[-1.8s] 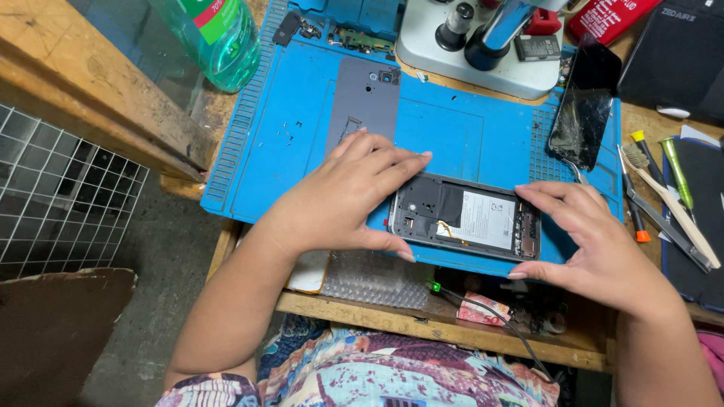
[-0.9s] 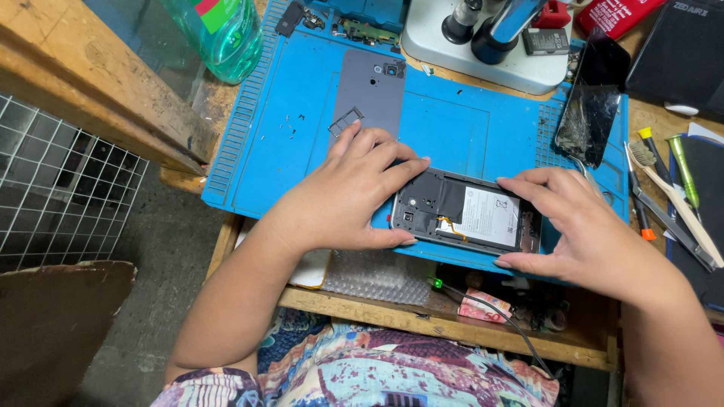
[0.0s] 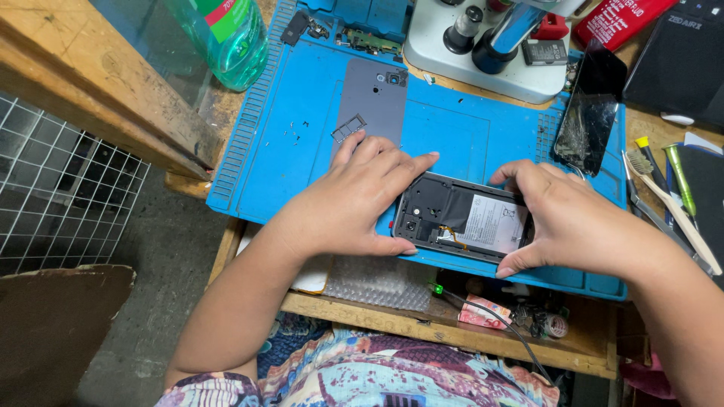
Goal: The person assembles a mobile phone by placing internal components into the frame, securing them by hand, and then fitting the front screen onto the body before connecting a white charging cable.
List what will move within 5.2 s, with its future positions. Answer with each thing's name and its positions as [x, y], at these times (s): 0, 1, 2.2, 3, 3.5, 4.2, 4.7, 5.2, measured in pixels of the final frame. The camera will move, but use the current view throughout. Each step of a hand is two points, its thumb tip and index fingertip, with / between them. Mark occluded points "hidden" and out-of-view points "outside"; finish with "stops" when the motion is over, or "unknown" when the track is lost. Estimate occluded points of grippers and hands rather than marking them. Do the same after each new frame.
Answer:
smartphone with open back and loose screen: [464, 219] [473, 302] [482, 359] [487, 360] [487, 356] [486, 353] [492, 324] [497, 158]
left hand: [411, 256]/[435, 152] [475, 327]/[509, 257] [507, 378]/[522, 309] [492, 368]/[523, 316] [479, 354]/[521, 316] [470, 366]/[523, 317] [492, 331]/[527, 288] [507, 139]/[504, 128]
right hand: [501, 275]/[499, 178] [467, 366]/[467, 273] [524, 316]/[521, 294] [550, 323]/[544, 314] [541, 301]/[528, 289] [548, 296]/[532, 287] [569, 245]/[561, 222] [576, 280]/[584, 241]

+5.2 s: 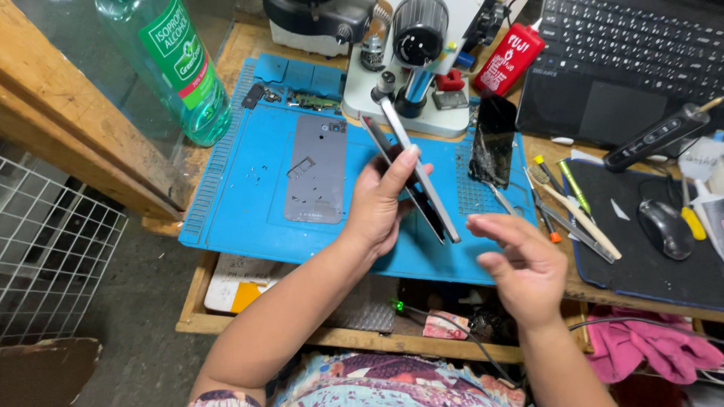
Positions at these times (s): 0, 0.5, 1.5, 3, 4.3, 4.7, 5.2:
smartphone with open back and loose screen: [412, 172] [414, 186] [407, 183] [399, 164] [449, 214] [461, 246] [449, 251]
left hand: [412, 154]/[416, 151] [413, 173]/[406, 165] [427, 184]/[406, 165] [430, 191]/[400, 165] [458, 266]/[444, 178] [458, 286]/[467, 198] [452, 294]/[473, 203]
right hand: [479, 253]/[481, 224] [456, 239]/[464, 221] [433, 208]/[437, 192] [392, 156]/[404, 153] [489, 218]/[480, 195] [474, 211]/[464, 197] [471, 216]/[460, 205]

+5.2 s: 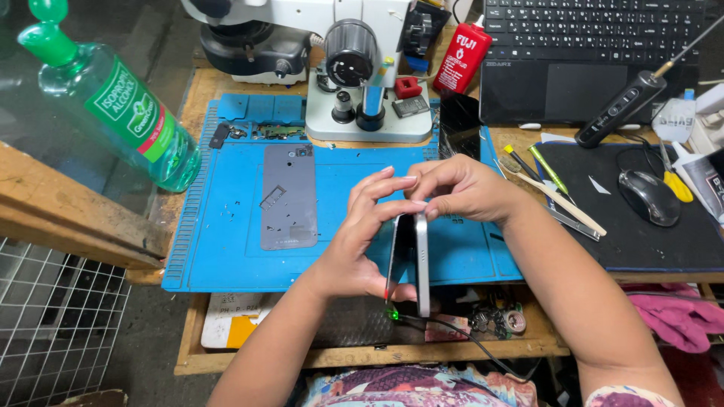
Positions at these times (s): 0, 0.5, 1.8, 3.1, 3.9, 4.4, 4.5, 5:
smartphone with open back and loose screen: [411, 258] [403, 265] [405, 274] [415, 269] [398, 211] [392, 195] stops
left hand: [419, 301]/[420, 209] [414, 304]/[424, 215] [411, 307]/[425, 225] [412, 300]/[418, 219] [413, 256]/[395, 175] [414, 233]/[374, 160] [416, 238]/[374, 159] [428, 261]/[362, 157]
right hand: [430, 219]/[419, 210] [424, 222]/[411, 215] [440, 224]/[426, 215] [438, 247]/[422, 236] [430, 252]/[436, 198] [396, 253]/[410, 198] [400, 249]/[409, 203] [406, 251]/[413, 208]

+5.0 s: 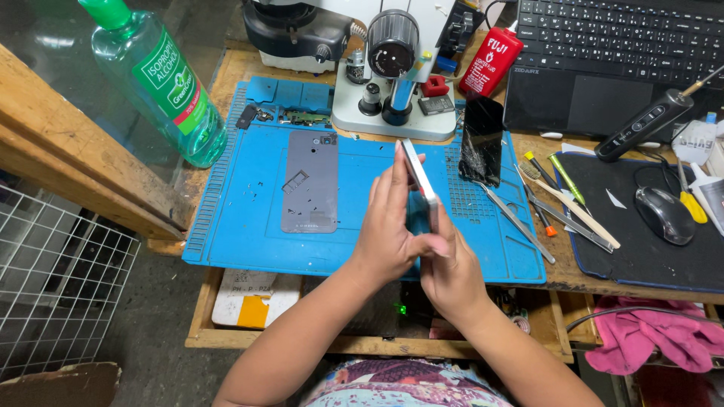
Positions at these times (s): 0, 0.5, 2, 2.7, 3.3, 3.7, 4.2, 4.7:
smartphone with open back and loose screen: [420, 190] [430, 196] [404, 187] [399, 183] [402, 187] [389, 182] [387, 180] [384, 179]
black cable with green LED plug: [406, 311] [406, 311] [405, 310] [432, 298] [458, 239] [457, 242] [456, 248] [460, 236]
left hand: [454, 254]/[397, 146] [417, 195]/[407, 175] [401, 193]/[423, 194] [399, 189]/[419, 187] [412, 199]/[422, 188] [414, 204]/[413, 182] [424, 216]/[426, 192] [422, 209]/[420, 191]
right hand: [427, 244]/[440, 201] [447, 237]/[438, 185] [423, 328]/[430, 310] [452, 312]/[434, 291] [464, 248]/[469, 231] [463, 251]/[469, 234] [461, 254]/[467, 237] [456, 251]/[477, 219]

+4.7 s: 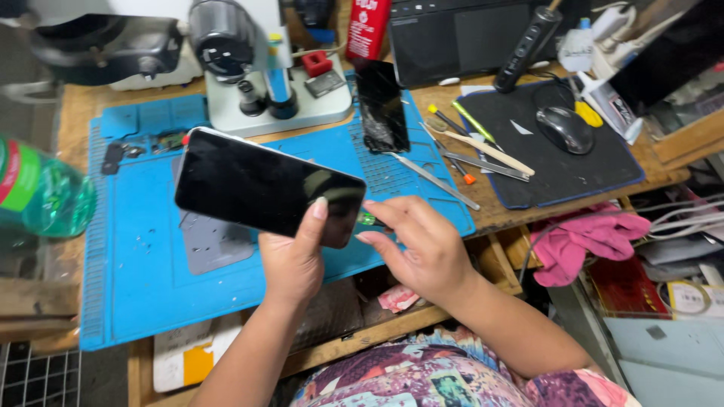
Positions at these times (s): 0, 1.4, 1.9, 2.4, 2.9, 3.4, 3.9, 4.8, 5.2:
black cable with green LED plug: [369, 219] [349, 214] [351, 216] [346, 220] [323, 302] [327, 324] stops
left hand: [321, 206]/[315, 187] [319, 204]/[301, 177] [321, 204]/[299, 169] [324, 200]/[298, 163] [320, 198]/[291, 159] [319, 196]/[290, 160] [315, 195]/[284, 160] [320, 199]/[292, 165] [316, 199]/[291, 161]
right hand: [364, 239]/[370, 202] [365, 226]/[370, 206] [364, 227]/[369, 204] [370, 227]/[370, 202] [398, 293]/[394, 264] [647, 217]/[640, 219] [619, 215]/[621, 219] [514, 267]/[530, 261] [554, 291]/[550, 292]

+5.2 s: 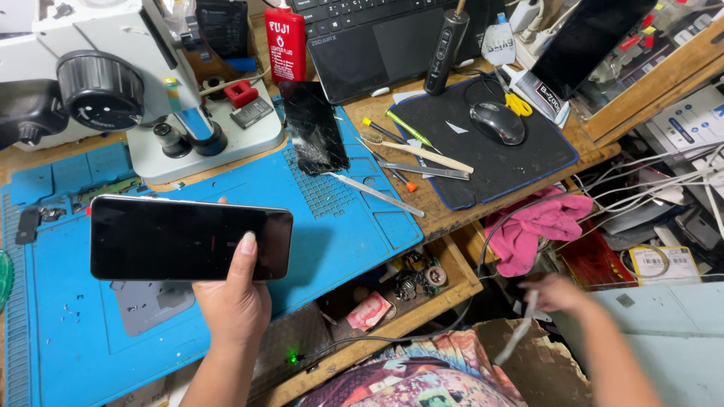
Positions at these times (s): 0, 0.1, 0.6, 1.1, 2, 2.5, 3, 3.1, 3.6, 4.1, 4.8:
white multi-head charging cable: [525, 319] [581, 307] [498, 179] [439, 139] [434, 147] [478, 141] stops
long white cable: [650, 190] [650, 190] [650, 190] [650, 190] [650, 190] [650, 190] [650, 190] [650, 190] [663, 199] [638, 223] [637, 236]
left hand: [251, 242]/[224, 206] [250, 242]/[224, 207] [251, 244]/[227, 208] [250, 243]/[224, 209] [248, 245]/[234, 218] [245, 244]/[220, 210] stops
right hand: [523, 289]/[520, 290] [570, 268]/[561, 271] [612, 93]/[583, 98] [484, 166]/[477, 162] [331, 233]/[304, 218] [389, 236]/[369, 219] [691, 207]/[697, 195] [655, 219]/[667, 208] [611, 189]/[618, 178] [610, 197]/[598, 202] [650, 206]/[614, 195]

